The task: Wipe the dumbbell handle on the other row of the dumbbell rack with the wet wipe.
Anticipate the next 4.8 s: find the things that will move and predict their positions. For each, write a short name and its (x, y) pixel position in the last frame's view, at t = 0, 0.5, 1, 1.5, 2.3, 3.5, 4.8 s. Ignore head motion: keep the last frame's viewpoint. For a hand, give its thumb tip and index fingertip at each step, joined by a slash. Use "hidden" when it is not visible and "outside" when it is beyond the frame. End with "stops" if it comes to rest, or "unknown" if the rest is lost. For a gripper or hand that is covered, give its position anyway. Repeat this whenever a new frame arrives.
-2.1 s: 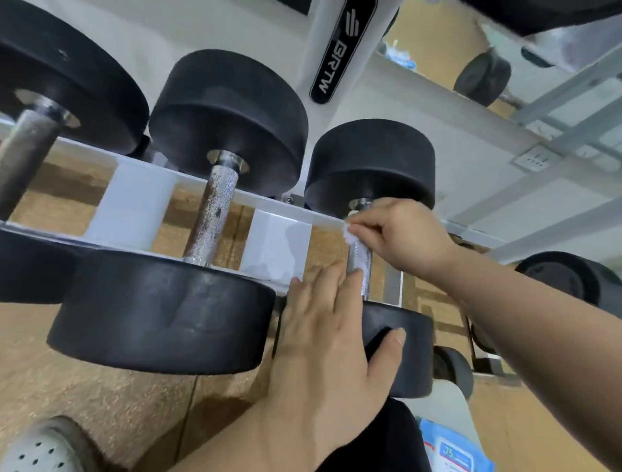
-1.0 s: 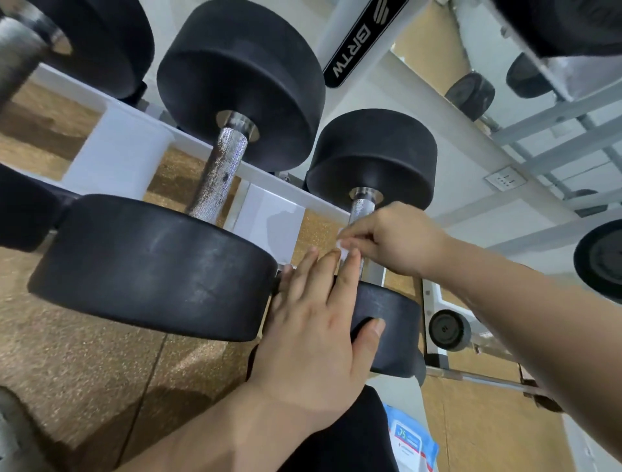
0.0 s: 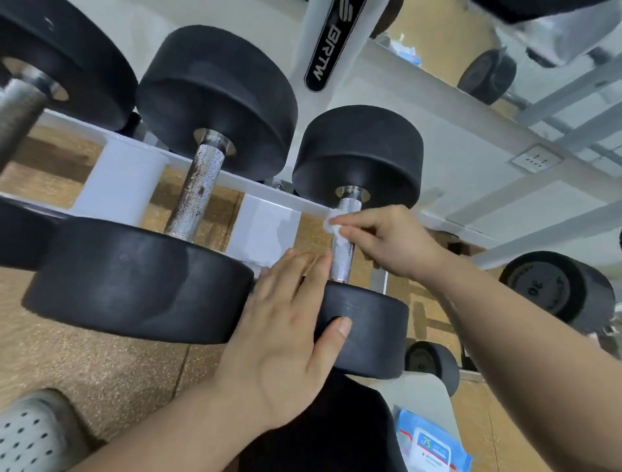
white wet wipe: (332, 225) (350, 240) (356, 251) (367, 221) (354, 241) (336, 265) (195, 162)
left hand: (345, 314)/(328, 251) (398, 270)/(362, 272) (384, 276)/(363, 278) (388, 280)/(360, 278) (387, 278)/(362, 281) (387, 272)/(357, 280) (131, 209)/(149, 203)
right hand: (342, 227)/(329, 220) (353, 248)/(353, 233) (350, 250)/(366, 249) (361, 221)/(375, 224) (352, 236)/(364, 241) (341, 271)/(334, 263) (204, 168)/(200, 158)

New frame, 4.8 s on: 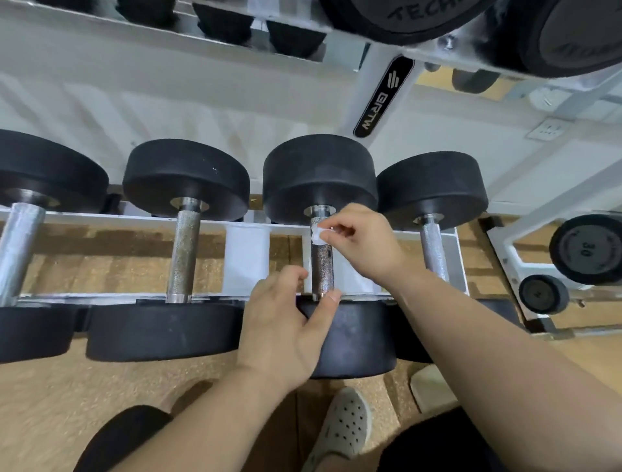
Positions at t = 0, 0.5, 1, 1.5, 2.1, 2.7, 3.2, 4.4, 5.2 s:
white wet wipe: (318, 234) (312, 231) (313, 239) (313, 264) (315, 265) (314, 249) (322, 256) (308, 257) (308, 234)
left hand: (332, 291)/(311, 277) (333, 291)/(312, 278) (334, 293)/(314, 282) (333, 292)/(315, 288) (334, 293)/(316, 292) (333, 291)/(317, 294) (333, 292)/(318, 292) (329, 295)/(310, 288) (331, 295)/(311, 296)
right hand: (325, 236)/(320, 229) (318, 226)/(314, 221) (318, 240)/(312, 232) (320, 261)/(313, 253) (323, 258)/(312, 252) (313, 256)/(313, 246) (326, 261)/(319, 249) (314, 255)/(305, 252) (313, 238)/(304, 235)

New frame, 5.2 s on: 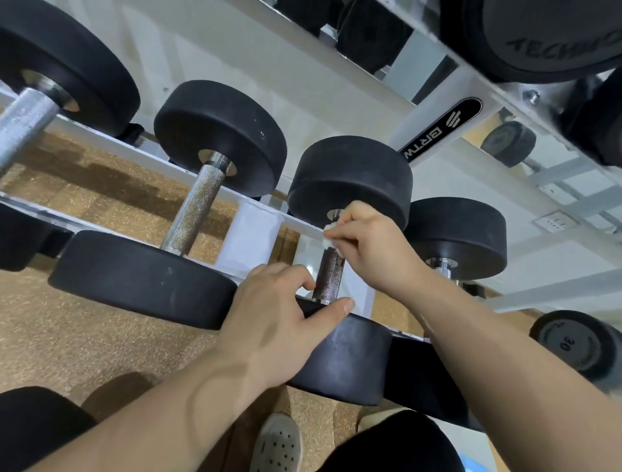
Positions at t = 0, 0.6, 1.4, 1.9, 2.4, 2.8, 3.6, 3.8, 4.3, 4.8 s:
white wet wipe: (328, 236) (326, 255) (322, 283) (326, 288) (336, 281) (346, 254) (346, 237) (336, 274) (335, 287) (346, 300)
left hand: (349, 303)/(318, 298) (347, 302)/(318, 297) (345, 296)/(317, 294) (344, 296)/(310, 292) (369, 299)/(338, 294) (359, 298)/(335, 302) (377, 305)/(337, 306) (373, 303)/(336, 309) (382, 306)/(340, 308) (376, 303)/(336, 313)
right hand: (332, 241)/(324, 235) (326, 289)/(319, 293) (331, 278)/(326, 277) (338, 291)/(334, 292) (342, 284)/(349, 281) (353, 252)/(355, 254) (349, 234)/(352, 233) (335, 268)/(345, 266) (337, 290)/(340, 290) (341, 289)/(353, 286)

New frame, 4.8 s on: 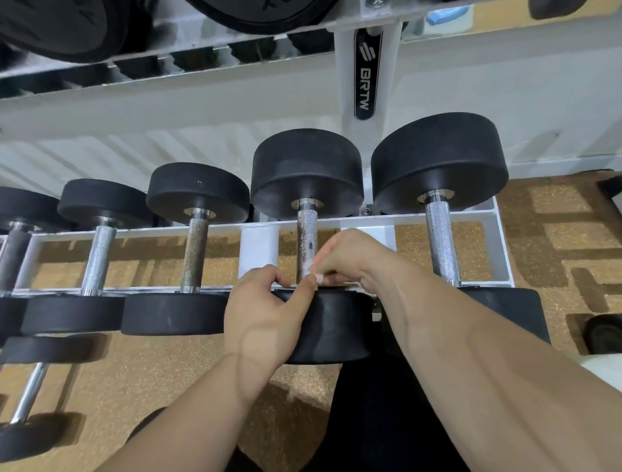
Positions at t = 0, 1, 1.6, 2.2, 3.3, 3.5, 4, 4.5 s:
white wet wipe: (318, 277) (294, 237) (292, 278) (188, 234) (183, 235) (176, 267) (179, 259) (183, 230)
left hand: (309, 275)/(290, 293) (311, 273)/(290, 285) (238, 288)/(234, 272) (151, 263)/(155, 273) (140, 270)/(143, 285) stops
right hand: (313, 269)/(316, 264) (303, 238)/(298, 242) (291, 269)/(290, 275) (194, 232)/(192, 232) (184, 235)/(186, 231) (175, 270)/(177, 268) (180, 258)/(181, 255) (184, 231)/(187, 228)

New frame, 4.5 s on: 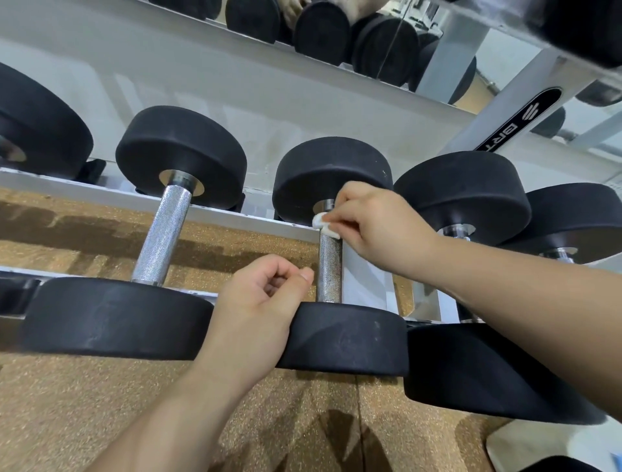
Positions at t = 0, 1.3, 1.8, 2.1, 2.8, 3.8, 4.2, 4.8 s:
white wet wipe: (323, 225) (323, 228) (313, 271) (320, 224) (331, 266) (338, 273) (336, 269) (342, 256)
left hand: (308, 267)/(304, 294) (309, 269)/(303, 295) (301, 274)/(299, 293) (302, 274)/(300, 295) (328, 258)/(308, 273) (329, 280)/(314, 288) (331, 280)/(326, 290) (350, 260)/(315, 292)
right hand: (329, 227)/(325, 224) (329, 232)/(325, 229) (320, 276)/(316, 273) (324, 233)/(321, 229) (342, 272)/(343, 272) (335, 273)/(343, 270) (343, 260)/(337, 267) (343, 250)/(348, 247)

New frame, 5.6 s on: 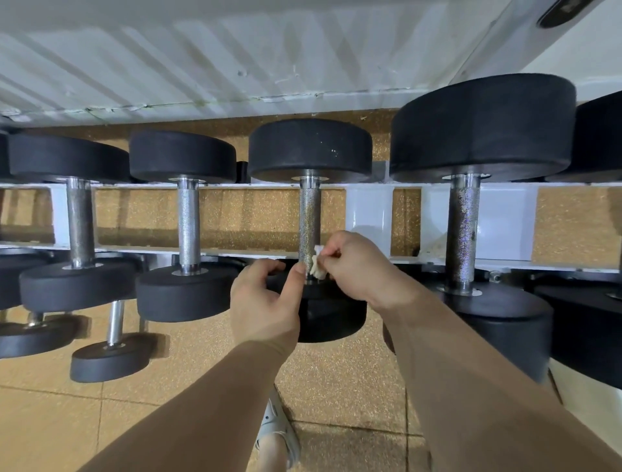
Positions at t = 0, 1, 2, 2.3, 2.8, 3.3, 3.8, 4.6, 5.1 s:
white wet wipe: (317, 263) (313, 264) (290, 217) (289, 249) (294, 209) (293, 230) (291, 269) (289, 247) (291, 230)
left hand: (296, 262)/(290, 272) (295, 270)/(289, 268) (291, 303)/(264, 267) (296, 302)/(266, 267) (298, 301)/(262, 266) (297, 301)/(265, 266) (300, 298)/(268, 268) (293, 304)/(265, 268) (293, 305)/(264, 269)
right hand: (322, 256)/(319, 264) (319, 261)/(321, 267) (288, 213)/(294, 212) (295, 249)/(302, 258) (298, 204)/(297, 203) (299, 231)/(294, 231) (292, 264)/(289, 266) (288, 256)/(291, 252) (293, 223)/(297, 227)

